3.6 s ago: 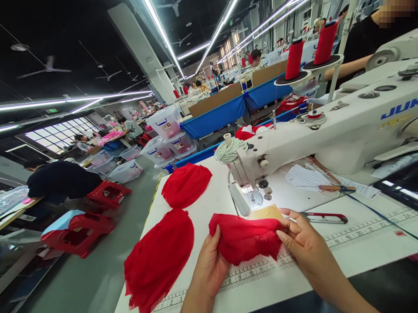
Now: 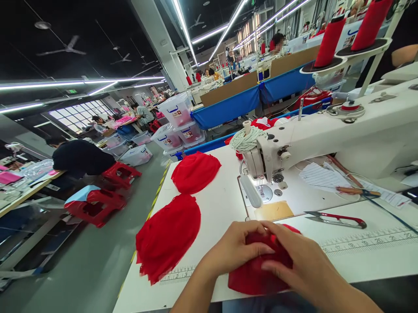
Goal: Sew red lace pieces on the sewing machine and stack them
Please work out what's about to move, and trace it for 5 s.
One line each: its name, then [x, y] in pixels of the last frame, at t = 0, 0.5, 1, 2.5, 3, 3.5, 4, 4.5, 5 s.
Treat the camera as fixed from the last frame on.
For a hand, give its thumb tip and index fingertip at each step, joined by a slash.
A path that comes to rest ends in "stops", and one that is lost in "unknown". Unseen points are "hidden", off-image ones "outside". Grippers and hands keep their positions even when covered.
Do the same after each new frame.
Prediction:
red lace fabric piece: [261, 265] [294, 244] [293, 239] [282, 239] [280, 238] [283, 242] [284, 245] [287, 247] [294, 239]
red-handled thread snips: [337, 219] [337, 219] [337, 219] [337, 219] [337, 219] [337, 219] [337, 219] [337, 219] [327, 214]
left hand: [272, 251]/[265, 247] [272, 231]/[267, 224] [271, 220]/[270, 223] [271, 213]/[266, 216] [269, 213]/[265, 215] [274, 215]/[273, 219] [274, 214]/[273, 220] [272, 213]/[270, 218] [266, 210]/[262, 216]
right hand: [270, 252]/[264, 232] [299, 211]/[295, 216] [300, 209]/[297, 213] [284, 219]/[285, 231] [282, 217]/[285, 230] [275, 211]/[270, 215] [278, 211]/[274, 222] [274, 211]/[268, 217] [326, 220]/[322, 210]

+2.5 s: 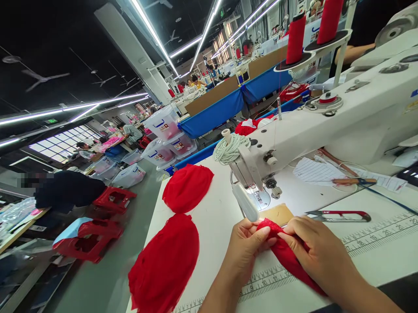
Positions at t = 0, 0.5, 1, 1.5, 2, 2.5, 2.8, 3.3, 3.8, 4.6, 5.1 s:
red lace fabric piece: [287, 255] [285, 254] [289, 260] [291, 263] [295, 264] [300, 253] [299, 252] [293, 261] [289, 257] [285, 255] [282, 256]
red-handled thread snips: [340, 216] [340, 216] [340, 216] [340, 216] [340, 216] [330, 214] [335, 215] [282, 229] [297, 230] [281, 229] [271, 227]
left hand: [270, 226]/[266, 229] [268, 227]/[265, 228] [273, 228]/[274, 232] [274, 226]/[274, 232] [271, 226]/[271, 230] [264, 223]/[262, 230] [259, 219]/[261, 230] [267, 227]/[265, 229] [267, 232]/[266, 234] [265, 224]/[269, 232] [269, 228]/[276, 227]
right hand: [285, 229]/[290, 243] [283, 227]/[289, 242] [274, 222]/[270, 228] [277, 222]/[275, 235] [274, 221]/[269, 230] [329, 222]/[323, 209] [328, 220]/[331, 216] [287, 233]/[277, 219] [287, 229]/[284, 231] [287, 236]/[280, 218] [280, 236]/[275, 220]

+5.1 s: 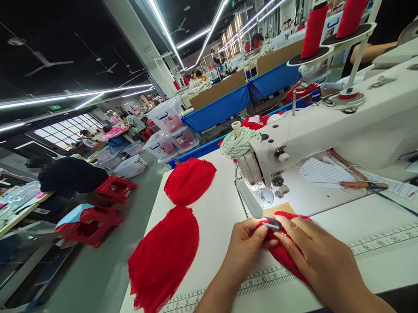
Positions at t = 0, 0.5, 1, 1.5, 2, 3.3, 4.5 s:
red lace fabric piece: [286, 254] [285, 254] [289, 256] [288, 250] [285, 250] [296, 272] [300, 268]
red-handled thread snips: [276, 225] [274, 223] [281, 219] [288, 228] [281, 227] [280, 228] [331, 214]
left hand: [274, 225]/[280, 225] [273, 225]/[279, 223] [277, 228]/[282, 231] [271, 224]/[272, 230] [272, 226]/[275, 228] [273, 226]/[276, 236] [279, 229]/[287, 243]
right hand: [285, 234]/[279, 218] [282, 233]/[279, 220] [289, 228]/[280, 214] [295, 234]/[288, 218] [290, 236]/[283, 219] [282, 233]/[267, 225] [310, 207]/[312, 214]

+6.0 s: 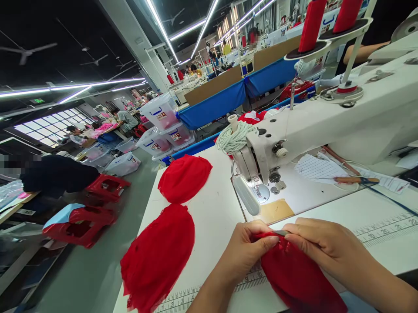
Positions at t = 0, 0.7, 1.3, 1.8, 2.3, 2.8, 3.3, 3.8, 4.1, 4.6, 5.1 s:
red-handled thread snips: [283, 234] [298, 230] [335, 211] [352, 215] stops
left hand: [284, 238]/[286, 242] [290, 245]/[275, 238] [277, 231]/[270, 234] [270, 225]/[265, 225] [274, 232]/[264, 218] [263, 226]/[271, 230] [264, 225]/[261, 231] [278, 240]/[264, 237] [274, 240]/[252, 240] [278, 234]/[255, 238] [277, 237]/[274, 233]
right hand: [286, 233]/[295, 245] [280, 226]/[282, 236] [340, 219]/[330, 203] [285, 227]/[287, 239] [281, 229]/[284, 241] [281, 226]/[288, 245] [271, 233]/[275, 234] [275, 229]/[281, 238] [276, 233]/[282, 244] [277, 226]/[281, 240] [276, 237]/[272, 231]

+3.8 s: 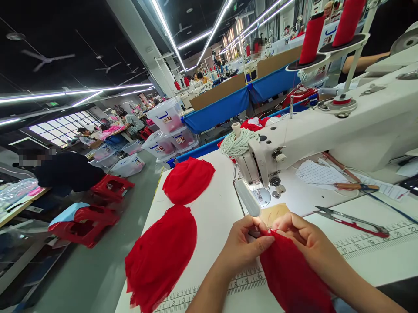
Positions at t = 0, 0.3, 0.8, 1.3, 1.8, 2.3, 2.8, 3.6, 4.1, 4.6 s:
red lace fabric piece: [291, 273] [289, 274] [293, 273] [292, 274] [293, 275] [294, 275] [290, 271] [290, 261] [281, 240] [283, 230]
left hand: [277, 240]/[264, 238] [273, 240]/[253, 240] [277, 235]/[255, 239] [276, 238]/[274, 235] [272, 237]/[270, 241] [273, 240]/[272, 243] [273, 231]/[268, 235] [274, 223]/[268, 230] [258, 205]/[259, 210] [272, 227]/[264, 205]
right hand: [274, 230]/[280, 239] [275, 234]/[281, 245] [276, 227]/[280, 242] [276, 239]/[272, 233] [276, 238]/[284, 247] [274, 237]/[281, 244] [273, 229]/[275, 239] [275, 224]/[279, 233] [274, 205]/[270, 213] [269, 203]/[272, 210]

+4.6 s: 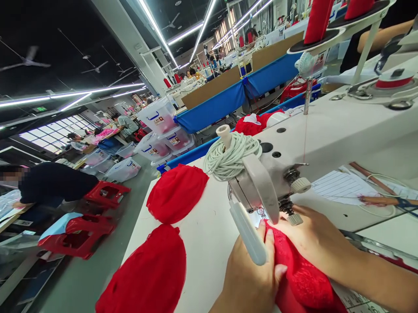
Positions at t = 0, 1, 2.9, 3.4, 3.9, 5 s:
left hand: [284, 267]/[270, 231] [279, 256]/[268, 226] [270, 251]/[268, 229] stops
right hand: [277, 228]/[282, 239] [277, 218]/[273, 229] unknown

